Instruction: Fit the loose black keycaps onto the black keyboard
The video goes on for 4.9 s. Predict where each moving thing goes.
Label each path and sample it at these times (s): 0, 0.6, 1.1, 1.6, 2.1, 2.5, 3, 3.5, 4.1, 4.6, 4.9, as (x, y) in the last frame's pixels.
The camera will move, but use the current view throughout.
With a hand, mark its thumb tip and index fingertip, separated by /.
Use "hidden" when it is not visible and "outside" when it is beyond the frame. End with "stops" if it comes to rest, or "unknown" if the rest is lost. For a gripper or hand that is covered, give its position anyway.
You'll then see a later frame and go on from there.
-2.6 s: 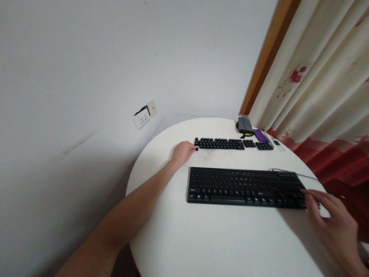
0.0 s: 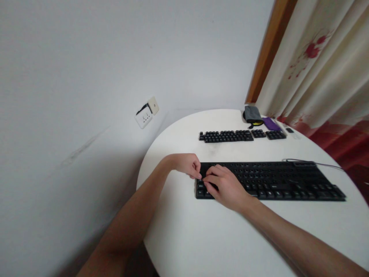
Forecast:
black keycap: hidden hidden hidden (209, 140) (208, 149) (215, 166) (213, 177) stops
left hand: (201, 180)/(195, 178) (208, 161)/(199, 165) (204, 146)/(207, 137) (204, 147)/(207, 139) (205, 149)/(206, 149) (212, 169)/(214, 165) (211, 181)/(212, 180) (210, 183)/(211, 179) (211, 184)/(211, 179) (210, 180)/(209, 178) (210, 179)/(208, 178)
right hand: (207, 182)/(205, 185) (210, 181)/(208, 182) (222, 165)/(217, 161) (213, 147)/(210, 140) (211, 149)/(211, 151) (220, 167)/(218, 166) (219, 173)/(215, 170) (219, 175)/(214, 173) (217, 181)/(215, 183) (219, 181)/(218, 186) (219, 181)/(222, 187)

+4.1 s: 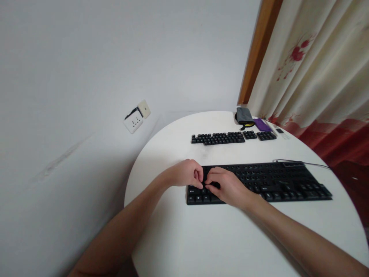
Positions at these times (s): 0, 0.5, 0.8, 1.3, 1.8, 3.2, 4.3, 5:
black keycap: hidden hidden hidden hidden hidden (208, 143) (205, 146) (204, 153)
left hand: (202, 189)/(201, 184) (201, 185)/(200, 184) (201, 185)/(199, 184) (201, 183)/(199, 182) (203, 159)/(201, 163) (202, 151)/(205, 141) (202, 153)/(208, 145) (204, 155)/(208, 154)
right hand: (208, 186)/(206, 189) (209, 186)/(209, 192) (210, 187)/(212, 193) (211, 186)/(211, 191) (207, 189)/(202, 188) (215, 155)/(212, 145) (215, 157)/(213, 157) (228, 172)/(226, 170)

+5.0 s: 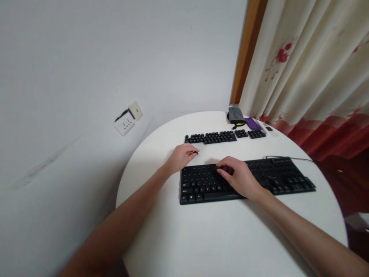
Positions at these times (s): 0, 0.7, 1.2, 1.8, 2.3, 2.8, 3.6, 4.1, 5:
black keycap: (197, 152) (206, 178) (207, 182) (207, 182) (207, 183) (207, 182) (209, 182) hidden hidden
left hand: (197, 155)/(200, 153) (204, 181)/(208, 179) (206, 184)/(210, 186) (207, 185)/(207, 185) (207, 184)/(207, 185) (204, 185)/(204, 189) (209, 172)/(207, 178) (205, 164)/(208, 166) (207, 143)/(209, 141)
right hand: (219, 170)/(217, 168) (218, 171)/(216, 170) (218, 172)/(215, 171) (210, 183)/(210, 184) (211, 184)/(210, 187) (212, 185)/(211, 188) (215, 183)/(212, 187) (224, 167)/(221, 171) (228, 162)/(226, 167)

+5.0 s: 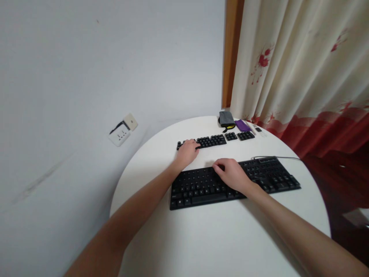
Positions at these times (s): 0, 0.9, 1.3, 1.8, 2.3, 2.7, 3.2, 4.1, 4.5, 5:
black keycap: (198, 147) (204, 161) (199, 164) (197, 172) (200, 172) (200, 172) (200, 172) (199, 176) (200, 175) (200, 172)
black keycap: hidden hidden (213, 160) (212, 161) (206, 169) stops
left hand: (198, 149)/(200, 147) (205, 161)/(208, 160) (198, 167)/(203, 159) (199, 174)/(203, 171) (202, 175)/(205, 171) (202, 175)/(205, 172) (201, 175)/(205, 171) (201, 179)/(203, 173) (202, 179)/(203, 173) (199, 174)/(202, 172)
right hand: (215, 166)/(214, 172) (210, 164)/(209, 167) (216, 162)/(212, 161) (212, 160)/(210, 159) (207, 172)/(206, 165) (205, 175)/(205, 169) (208, 173)/(203, 168) (206, 173)/(204, 168) (205, 173)/(210, 172) (205, 174)/(205, 170)

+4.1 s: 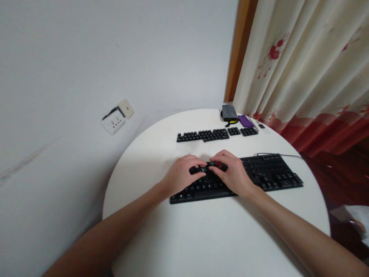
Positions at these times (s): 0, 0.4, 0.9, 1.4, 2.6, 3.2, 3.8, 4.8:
black keycap: (203, 169) (203, 168) (204, 166) (203, 167) (205, 175) (203, 168) (207, 178) (207, 179)
black keycap: (210, 164) (211, 163) (210, 163) (210, 166) (213, 164) (210, 167) (213, 168) (213, 174)
left hand: (204, 173)/(207, 167) (205, 173)/(207, 167) (204, 168)/(207, 165) (204, 171)/(206, 164) (205, 178)/(209, 172) (202, 171)/(207, 152) (209, 182)/(210, 178) (205, 180)/(207, 183)
right hand: (211, 167)/(209, 162) (210, 167)/(215, 166) (211, 168)/(210, 164) (213, 170)/(210, 167) (216, 168)/(211, 162) (215, 170)/(207, 154) (215, 170)/(212, 168) (214, 176)/(213, 174)

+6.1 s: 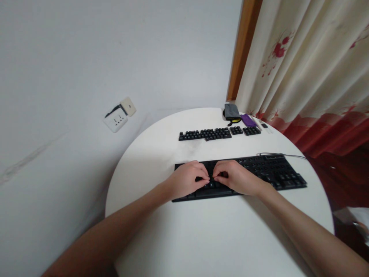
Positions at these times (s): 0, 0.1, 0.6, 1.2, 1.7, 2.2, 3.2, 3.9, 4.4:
black keycap: hidden hidden hidden hidden hidden hidden (210, 137) (215, 153) (212, 166)
left hand: (209, 181)/(210, 184) (208, 182)/(210, 184) (209, 182)/(210, 184) (208, 182)/(210, 184) (207, 184)/(209, 184) (208, 180)/(209, 182) (211, 139)/(213, 138) (215, 154)/(216, 154) (215, 170)/(215, 167)
right hand: (215, 179)/(215, 182) (215, 179)/(214, 182) (217, 178)/(215, 185) (220, 172)/(218, 175) (216, 179)/(214, 182) (218, 181)/(216, 185) (219, 166)/(218, 172) (221, 160)/(219, 156) (224, 161)/(221, 159)

